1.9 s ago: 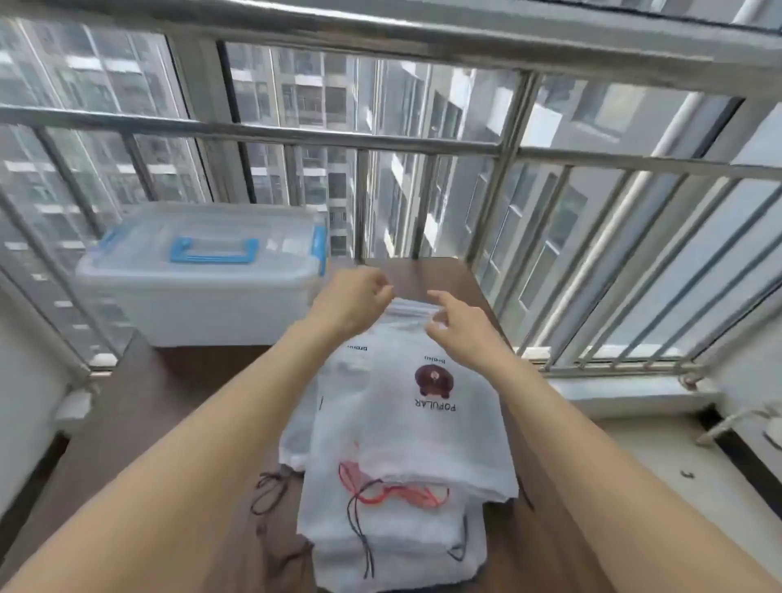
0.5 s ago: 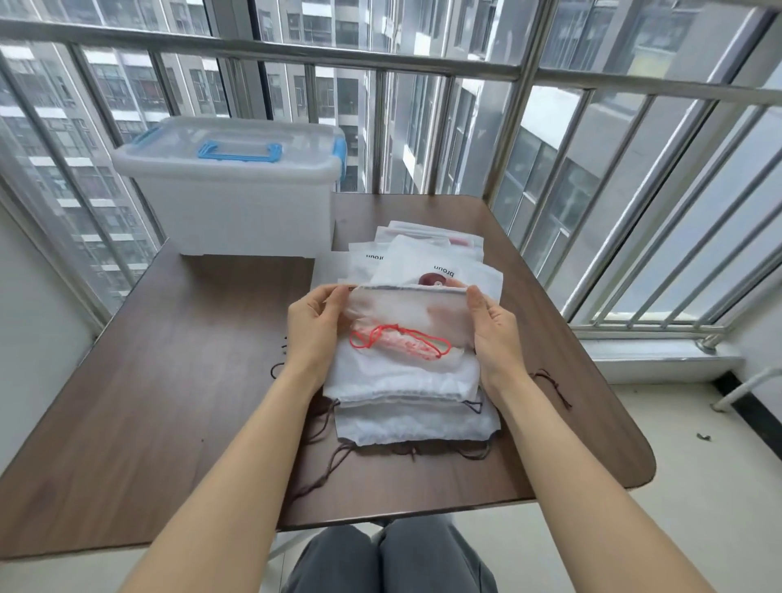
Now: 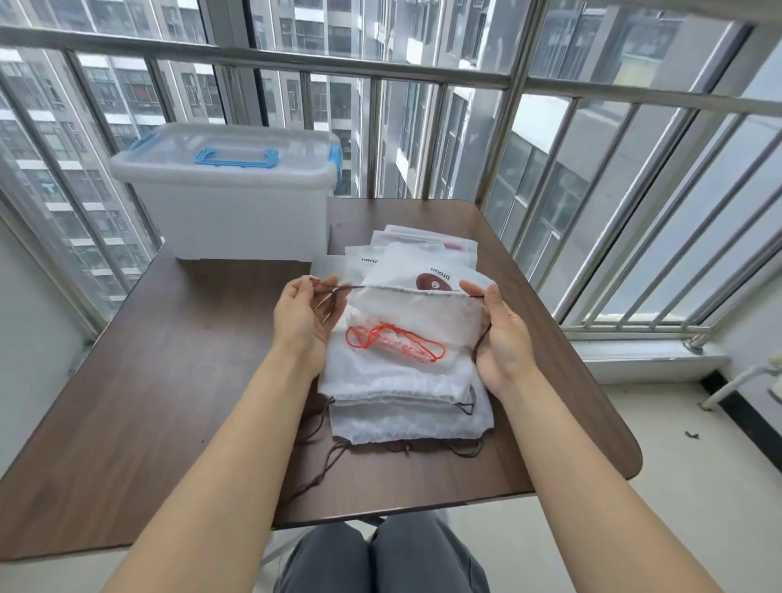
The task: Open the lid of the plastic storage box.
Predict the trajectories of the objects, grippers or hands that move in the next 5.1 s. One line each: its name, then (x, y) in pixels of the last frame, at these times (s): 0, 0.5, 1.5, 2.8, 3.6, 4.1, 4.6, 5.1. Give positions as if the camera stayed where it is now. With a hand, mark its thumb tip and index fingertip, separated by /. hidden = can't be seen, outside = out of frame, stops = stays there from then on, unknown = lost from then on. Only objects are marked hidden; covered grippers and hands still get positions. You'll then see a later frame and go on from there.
white drawstring bag with bear print: (422, 287) (433, 285) (415, 284) (414, 284) (417, 278) (421, 271) (415, 270) (413, 286)
left hand: (307, 279)/(317, 282) (395, 321)/(359, 321) (385, 297)/(359, 318) (390, 308)/(388, 349) (395, 296)/(415, 295) (405, 299)/(412, 320) (406, 307)/(433, 308) (370, 335)/(355, 325)
right hand: (487, 283)/(459, 285) (505, 281)/(483, 289) (430, 314)/(436, 312) (420, 321)/(427, 348) (398, 319)/(394, 336) (420, 335)/(425, 341) (418, 325)/(409, 316) (425, 329)/(432, 339)

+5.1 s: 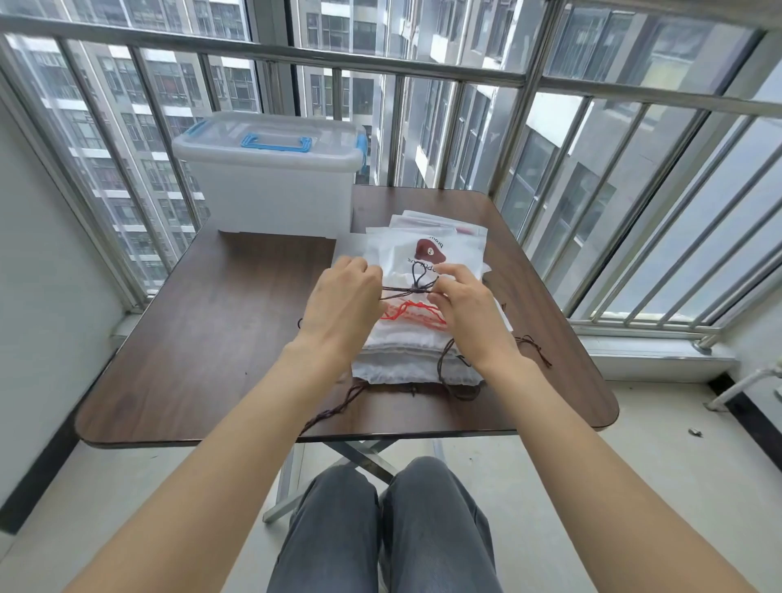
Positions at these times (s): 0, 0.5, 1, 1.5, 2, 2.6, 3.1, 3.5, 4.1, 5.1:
white drawstring bag with bear print: (425, 257) (423, 255) (423, 260) (420, 258) (425, 254) (417, 247) (428, 242) (416, 246) (409, 245) (408, 258)
left hand: (387, 293)/(374, 285) (410, 275)/(397, 292) (373, 278)/(377, 294) (372, 271)/(372, 289) (399, 266)/(393, 283) (421, 261)/(427, 270) (412, 275)/(431, 261) (412, 272)/(392, 250) (397, 250)/(408, 260) (355, 259)/(361, 265)
right hand: (434, 292)/(440, 302) (435, 284)/(435, 294) (443, 288)/(438, 294) (439, 283)/(440, 293) (464, 252)/(474, 265) (428, 268)/(415, 258) (419, 273)/(411, 270) (429, 259)/(421, 259) (414, 256)/(418, 254) (451, 261)/(455, 270)

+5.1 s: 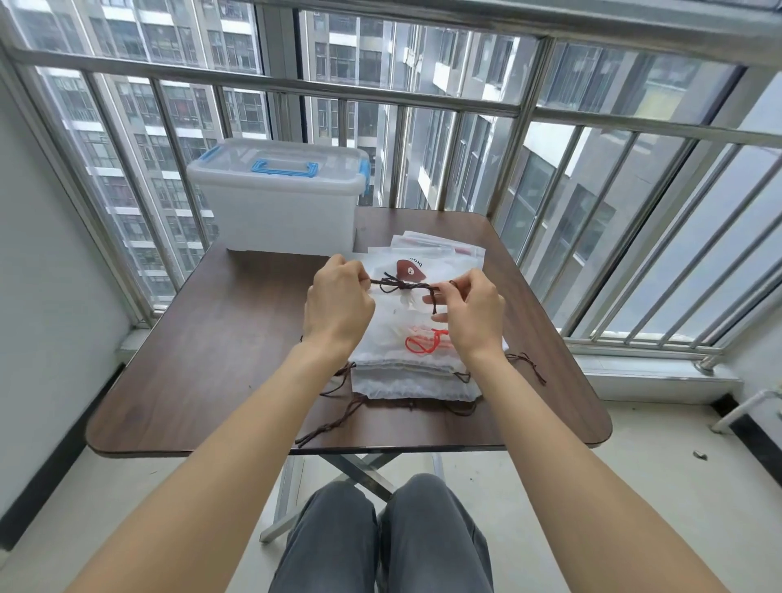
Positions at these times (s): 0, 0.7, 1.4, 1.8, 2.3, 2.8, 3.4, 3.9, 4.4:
white drawstring bag with bear print: (408, 276) (403, 282) (409, 295) stops
plastic box lid with blue handle: (281, 165) (281, 165) (281, 165) (282, 161) (289, 169) (291, 170) (280, 161) (282, 159) (270, 91)
left hand: (357, 278)/(362, 283) (358, 281)/(361, 289) (335, 178)/(329, 160) (335, 177)/(333, 170) (234, 151)/(218, 146) (203, 156)/(202, 170) (337, 178)/(323, 156) (335, 178)/(326, 164) (324, 144)/(314, 130)
right hand: (448, 280)/(451, 289) (432, 293)/(430, 293) (353, 160)/(365, 180) (366, 180)/(362, 182) (345, 167)/(360, 164) (354, 166)/(362, 156) (357, 151)/(370, 165) (370, 153)/(351, 172) (375, 114)/(352, 120)

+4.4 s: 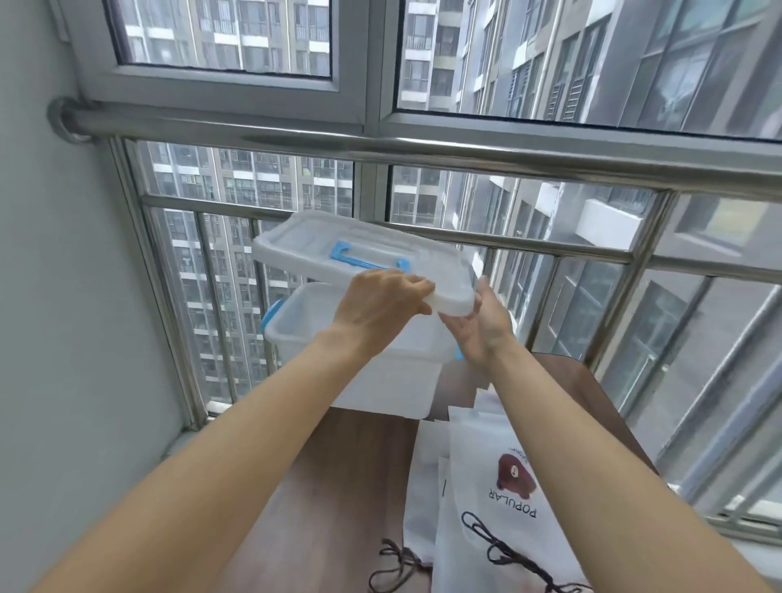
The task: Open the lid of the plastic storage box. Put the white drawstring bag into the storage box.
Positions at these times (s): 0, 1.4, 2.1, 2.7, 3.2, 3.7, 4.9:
white drawstring bag with bear print: (507, 495) (507, 495) (507, 495) (507, 485) (507, 468) (522, 386) hidden
plastic box lid with blue handle: (367, 259) (545, 314) (544, 322) stops
left hand: (420, 317)/(411, 304) (484, 306)/(485, 281) (506, 322)/(492, 300) (552, 466)/(523, 441) (508, 456)/(496, 467) (504, 355)/(482, 350) (345, 314)/(341, 325)
right hand: (478, 281)/(450, 283) (530, 335)/(544, 317) (535, 345)/(540, 334) (545, 455)/(536, 420) (562, 502)/(568, 475) (596, 438)/(568, 360) (404, 316)/(410, 315)

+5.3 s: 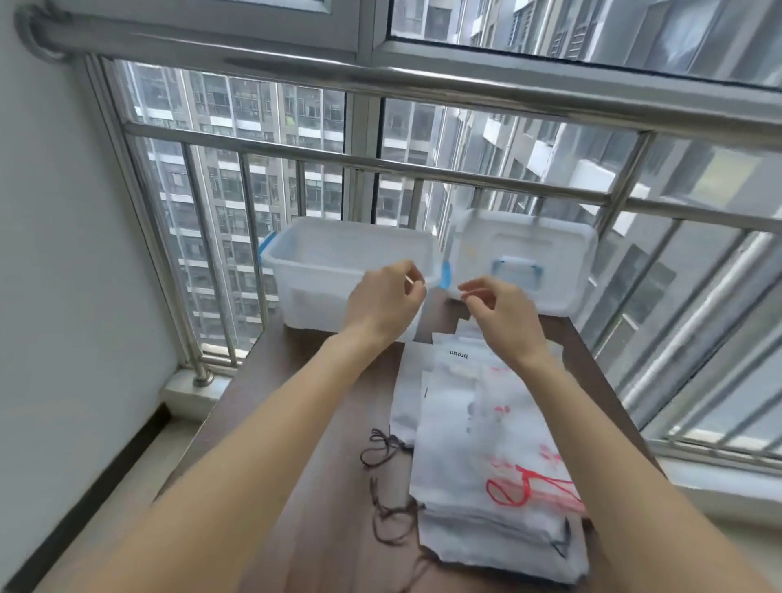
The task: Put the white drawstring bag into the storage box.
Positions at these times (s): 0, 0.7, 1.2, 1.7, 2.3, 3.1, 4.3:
white bag with red print and red drawstring: (525, 434) (494, 378) (480, 378) (481, 380) (482, 379) (485, 377) (478, 375)
left hand: (417, 277)/(422, 281) (498, 446)/(486, 443) (433, 425)/(446, 425) (467, 464)/(459, 448) (445, 445)/(430, 449) (481, 462)/(458, 442) (455, 437)/(437, 461)
right hand: (472, 296)/(456, 288) (553, 479)/(550, 464) (544, 455)/(544, 426) (540, 476)/(543, 471) (568, 460)/(563, 482) (530, 474)/(534, 471) (533, 464)/(544, 483)

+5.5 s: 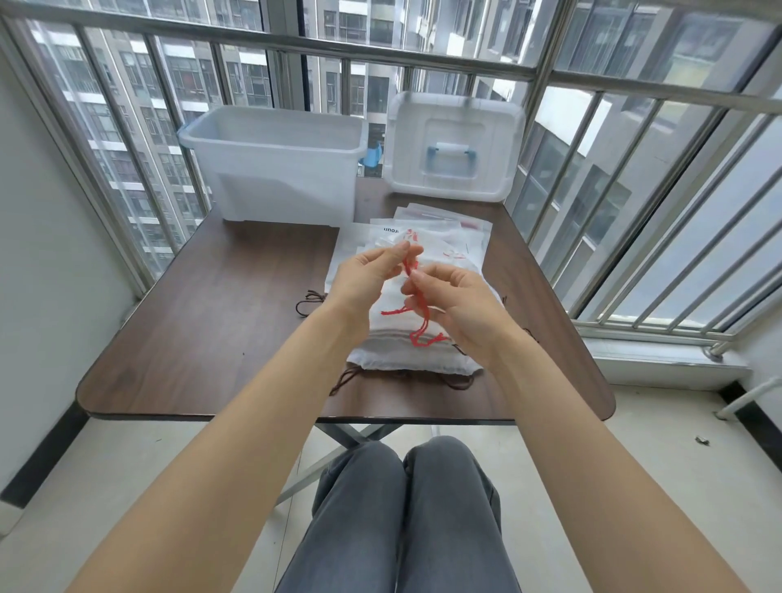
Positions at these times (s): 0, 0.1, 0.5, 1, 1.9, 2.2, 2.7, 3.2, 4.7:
white bag with red print and red drawstring: (430, 251) (429, 250) (419, 247) (416, 255) (414, 254) (415, 256) (418, 258) (417, 258) (423, 255)
left hand: (413, 243)/(425, 252) (411, 246)/(422, 256) (417, 245)/(430, 271) (381, 268)/(396, 262) (376, 261)/(382, 281) (360, 264)/(365, 281) (366, 274)/(363, 290) (404, 261)/(400, 280) (405, 278)/(392, 267)
right hand: (409, 274)/(403, 283) (418, 283)/(418, 293) (419, 297)/(417, 301) (431, 281)/(432, 287) (442, 272)/(438, 279) (457, 278)/(454, 287) (457, 261)/(452, 268) (423, 267)/(421, 259) (411, 264)/(405, 276)

